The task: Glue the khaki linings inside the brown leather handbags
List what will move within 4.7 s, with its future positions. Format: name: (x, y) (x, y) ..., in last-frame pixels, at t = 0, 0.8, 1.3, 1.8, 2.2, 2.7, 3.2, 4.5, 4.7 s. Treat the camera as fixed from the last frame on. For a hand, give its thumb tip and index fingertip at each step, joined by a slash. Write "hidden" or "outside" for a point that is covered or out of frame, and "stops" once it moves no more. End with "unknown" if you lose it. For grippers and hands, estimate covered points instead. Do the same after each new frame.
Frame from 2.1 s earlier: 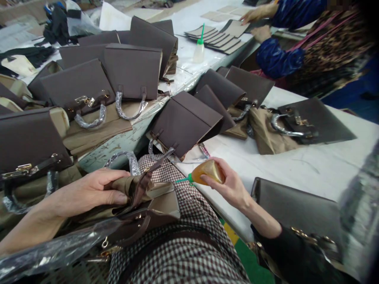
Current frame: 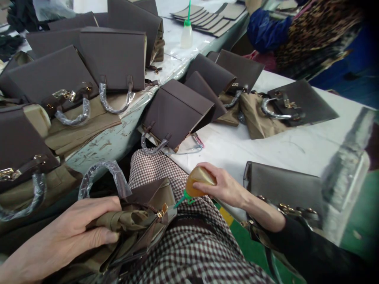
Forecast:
amber glue bottle with green nozzle: (200, 182) (201, 188) (205, 200) (207, 208) (210, 193) (213, 193) outside hidden hidden
brown leather handbag with khaki lining: (130, 221) (132, 226) (129, 233) (130, 230) (135, 226) hidden hidden (284, 130) (284, 130)
brown leather handbag with khaki lining: (284, 193) (284, 193) (284, 193) (284, 193) (284, 193) (284, 193) (284, 193) (328, 230) (283, 211)
left hand: (112, 230)/(120, 216) (127, 245)/(128, 234) (126, 241)/(121, 240) (130, 235)/(121, 238) (129, 235)/(128, 234) unknown
right hand: (195, 184)/(196, 173) (196, 183)/(198, 185) (202, 193)/(195, 195) (208, 198)/(198, 203) (206, 188)/(204, 188) (211, 192)/(211, 185) outside/(362, 193) unknown

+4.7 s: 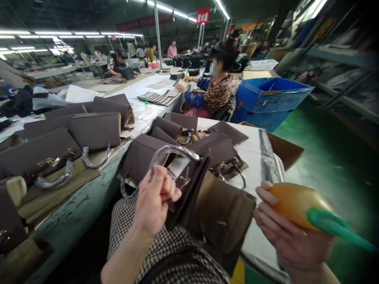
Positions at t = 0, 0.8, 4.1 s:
amber glue bottle with green nozzle: hidden (171, 220) (158, 209)
brown leather handbag with khaki lining: (198, 201) outside (103, 279)
left hand: (161, 165)/(164, 184) outside unknown

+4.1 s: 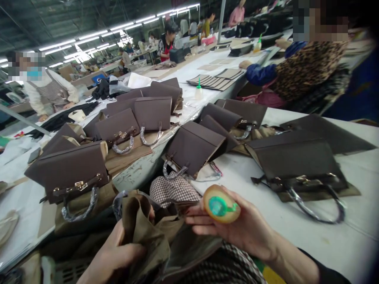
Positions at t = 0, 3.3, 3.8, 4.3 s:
amber glue bottle with green nozzle: (221, 205) (217, 190) (220, 194) (229, 183)
brown leather handbag with khaki lining: (163, 241) hidden hidden (141, 234)
right hand: (222, 188)/(197, 203) (211, 198)/(216, 169) (213, 203)/(221, 173) (226, 182)/(224, 170)

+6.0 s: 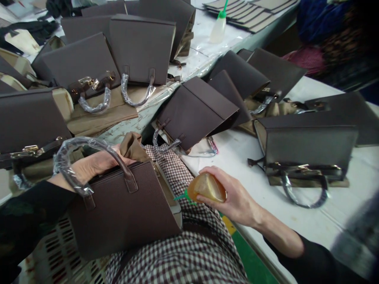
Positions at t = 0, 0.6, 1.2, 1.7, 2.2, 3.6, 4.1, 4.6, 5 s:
amber glue bottle with green nozzle: (206, 189) (212, 190) (201, 180) (217, 181) (211, 179) (205, 177) (212, 169) (205, 172) (207, 176)
brown leather handbag with khaki lining: (124, 209) (124, 214) (120, 220) (115, 222) (132, 209) (118, 218) (130, 191) (134, 190) (137, 191)
left hand: (136, 163)/(139, 155) (134, 167)/(139, 151) (136, 164)/(138, 150) (128, 162)/(132, 154) (134, 195)/(131, 182) (108, 212)/(111, 197) (124, 221)/(131, 222) (130, 226)/(138, 224) (134, 226)/(137, 227)
right hand: (197, 196)/(199, 175) (206, 189)/(207, 178) (193, 189)/(205, 163) (211, 182)/(213, 165) (205, 180)/(211, 167) (203, 175)/(204, 168) (210, 167)/(212, 160) (199, 172)/(206, 160) (203, 175)/(207, 167)

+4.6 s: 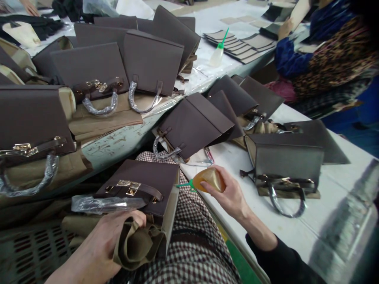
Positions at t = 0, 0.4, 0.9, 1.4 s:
amber glue bottle with green nozzle: (208, 181) (209, 185) (208, 192) (213, 223)
right hand: (202, 181)/(209, 170) (206, 184)/(208, 176) (205, 189)/(206, 185) (210, 219)/(205, 208)

